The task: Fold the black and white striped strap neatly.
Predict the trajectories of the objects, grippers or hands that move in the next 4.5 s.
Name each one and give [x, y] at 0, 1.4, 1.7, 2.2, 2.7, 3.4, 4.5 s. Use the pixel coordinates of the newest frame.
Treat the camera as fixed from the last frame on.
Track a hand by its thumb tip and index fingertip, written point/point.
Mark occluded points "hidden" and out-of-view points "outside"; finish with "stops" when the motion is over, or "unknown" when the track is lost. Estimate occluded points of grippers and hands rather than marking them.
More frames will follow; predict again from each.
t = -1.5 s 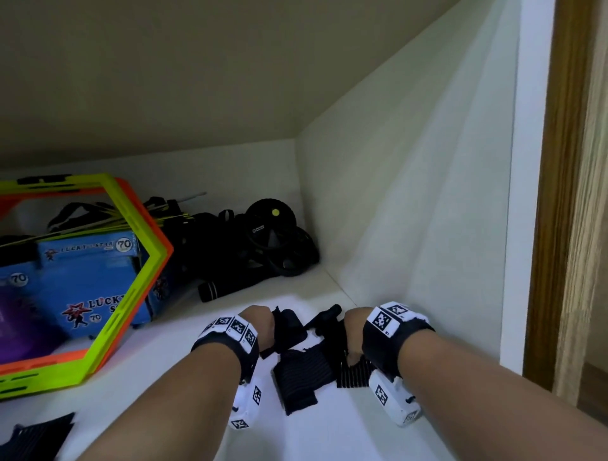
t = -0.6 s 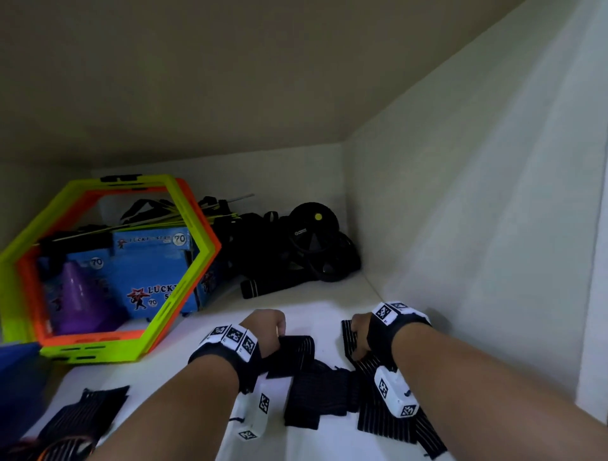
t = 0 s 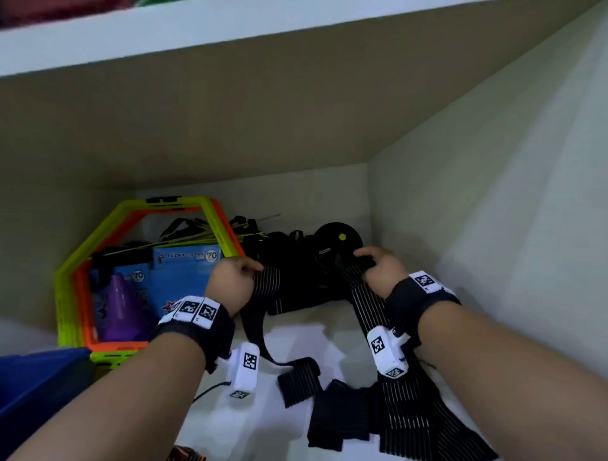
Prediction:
black strap with white stripes: [369, 309] [278, 351] [275, 360] [271, 374] [279, 379] [276, 375] [268, 392]
left hand: [245, 271]/[263, 273] [261, 257]/[262, 243] [259, 268]/[263, 256] [261, 285]/[250, 256] [260, 270]/[265, 260] [256, 262]/[256, 256] [239, 296]/[252, 276]
right hand: [369, 277]/[354, 259] [280, 278]/[290, 273] [283, 287]/[279, 269] [279, 289]/[279, 301] [270, 281]/[272, 290] [271, 295]/[292, 262] outside/[267, 456]

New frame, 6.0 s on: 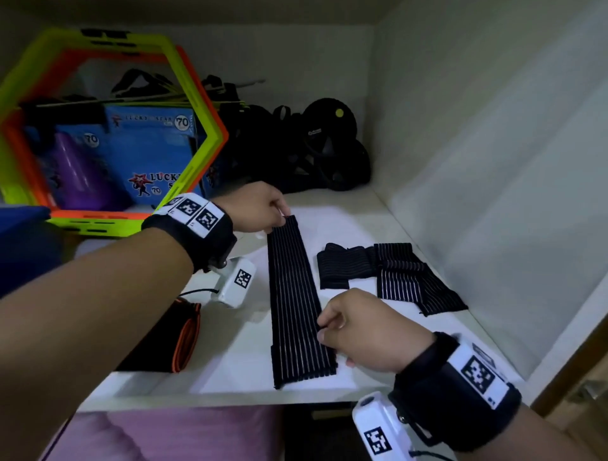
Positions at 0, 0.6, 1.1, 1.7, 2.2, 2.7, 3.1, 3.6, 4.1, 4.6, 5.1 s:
black strap with white stripes: [295, 299] [280, 304] [282, 307] [287, 302] [288, 305] [286, 299] [289, 305] [294, 311] [290, 313] [281, 309] [278, 326]
left hand: [282, 217]/[287, 216] [268, 420]/[266, 363] [258, 357]/[249, 350] [277, 350]/[270, 339] [259, 386]/[272, 354] [264, 343]/[258, 327] [267, 341]/[264, 336] [275, 346]/[275, 337] [260, 386]/[274, 338] [265, 373]/[268, 342] [264, 346]/[245, 391]
right hand: [317, 329]/[324, 331] [311, 362]/[296, 341] [314, 358]/[315, 376] [323, 350]/[315, 337] [301, 378]/[301, 336] [309, 347]/[326, 371] [317, 352]/[326, 368] [321, 350]/[317, 349] [307, 387]/[309, 334] [308, 362]/[305, 348] [319, 346]/[338, 378]

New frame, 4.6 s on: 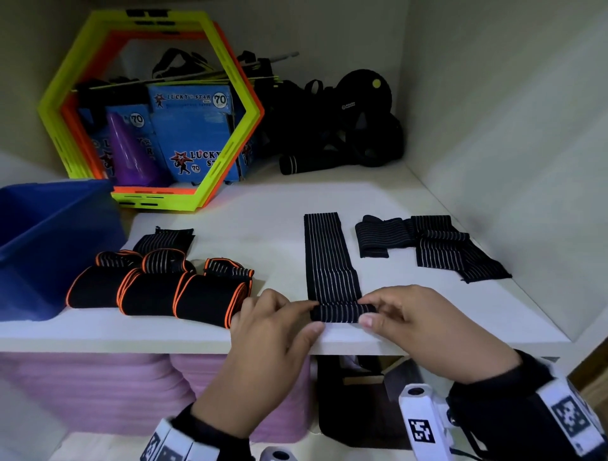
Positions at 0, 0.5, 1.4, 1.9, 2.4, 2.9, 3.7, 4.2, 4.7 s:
black strap with white stripes: [331, 270] [328, 285] [336, 286] [344, 286] [346, 284] [345, 284] [328, 293] [317, 305] [316, 320]
left hand: [320, 325]/[317, 301] [316, 303]/[299, 341] [340, 351]/[326, 306] [320, 300]/[317, 305] [331, 299]/[323, 282] [326, 294]/[320, 306] [328, 303]/[325, 287] [316, 332]/[298, 275] [333, 348]/[315, 307]
right hand: [359, 317]/[353, 306] [367, 304]/[386, 333] [357, 339]/[353, 291] [365, 307]/[381, 330] [351, 321]/[357, 280] [370, 288]/[388, 319] [343, 277]/[352, 278] [328, 327]/[329, 275] [330, 339]/[329, 278]

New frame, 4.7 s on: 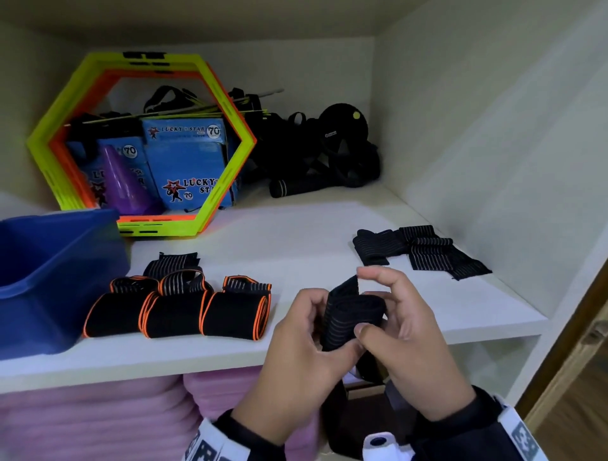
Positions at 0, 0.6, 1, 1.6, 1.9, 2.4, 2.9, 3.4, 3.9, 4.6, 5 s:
black strap with white stripes: [351, 316] [376, 306] [372, 305] [300, 273] [246, 260] [228, 257] [228, 257] [228, 257] [228, 257] [228, 257] hidden
black strap with white stripes: [423, 249] [423, 249] [423, 249] [423, 249] [423, 249] [423, 249] [423, 249] [429, 246] [428, 252] [443, 243] [419, 219]
left hand: [363, 341]/[343, 307] [372, 315]/[354, 280] [362, 310]/[357, 296] [132, 309]/[135, 283] [136, 342]/[131, 307] [140, 284]/[137, 271] [339, 211]/[339, 216] [378, 265]/[373, 255] [374, 227]/[369, 233] [373, 233]/[379, 213] [350, 168]/[361, 164]
right hand: [361, 333]/[356, 278] [382, 305]/[387, 284] [377, 314]/[371, 296] [310, 280]/[321, 270] [263, 262]/[265, 254] [260, 246]/[258, 238] [436, 242]/[442, 239] [476, 295]/[476, 277] [468, 277]/[477, 276] [479, 185]/[461, 175] [429, 157]/[436, 148]

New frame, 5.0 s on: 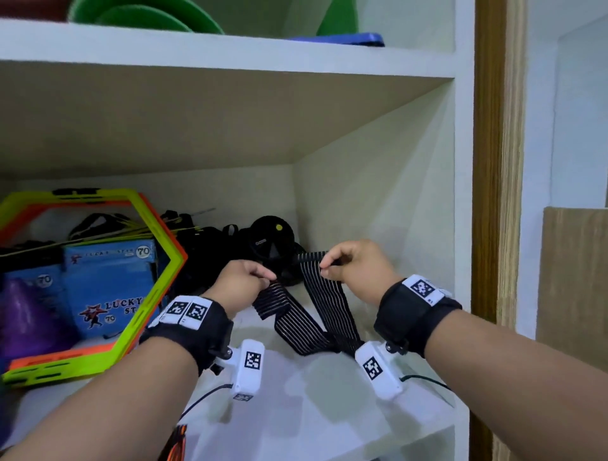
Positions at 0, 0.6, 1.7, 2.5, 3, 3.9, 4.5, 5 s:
black strap with white stripes: [325, 328] [258, 333] [255, 334] [259, 316] [264, 345] [269, 389] [282, 389] [281, 393]
left hand: [265, 285]/[273, 282] [227, 282]/[228, 276] [227, 290]/[240, 274] [244, 283]/[252, 249] [226, 274]/[230, 249] [237, 308]/[237, 302] [272, 406]/[277, 404] [276, 447]/[273, 432]
right hand: [322, 275]/[323, 270] [246, 296]/[249, 290] [254, 269]/[258, 267] [264, 290]/[265, 284] [286, 396]/[277, 378] [297, 417]/[302, 407] [312, 409]/[312, 411] [304, 435]/[299, 410]

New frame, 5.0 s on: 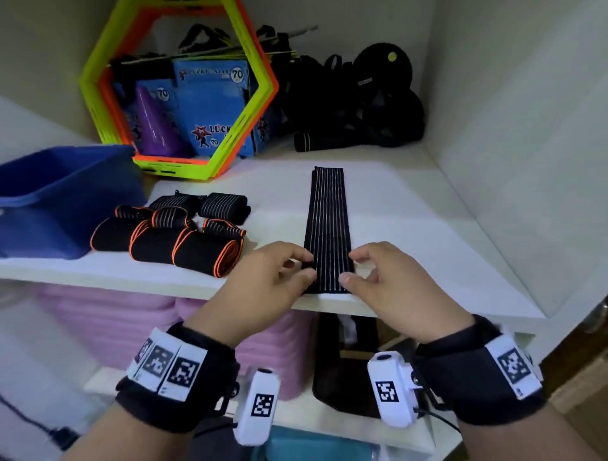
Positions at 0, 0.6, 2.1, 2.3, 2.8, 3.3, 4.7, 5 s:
black strap with white stripes: [328, 229] [321, 231] [322, 233] [324, 235] [323, 236] [324, 231] [317, 240] [315, 250]
left hand: [312, 272]/[313, 260] [291, 268]/[290, 277] [300, 259]/[293, 246] [299, 256]/[293, 251] [291, 264]/[306, 255] [291, 275]/[310, 254] [298, 270]/[302, 268] [298, 257]/[281, 287]
right hand: [342, 273]/[346, 253] [347, 277]/[349, 296] [346, 263]/[353, 283] [346, 263]/[362, 291] [338, 263]/[344, 261] [337, 267]/[347, 259] [341, 271]/[355, 285] [352, 260]/[374, 291]

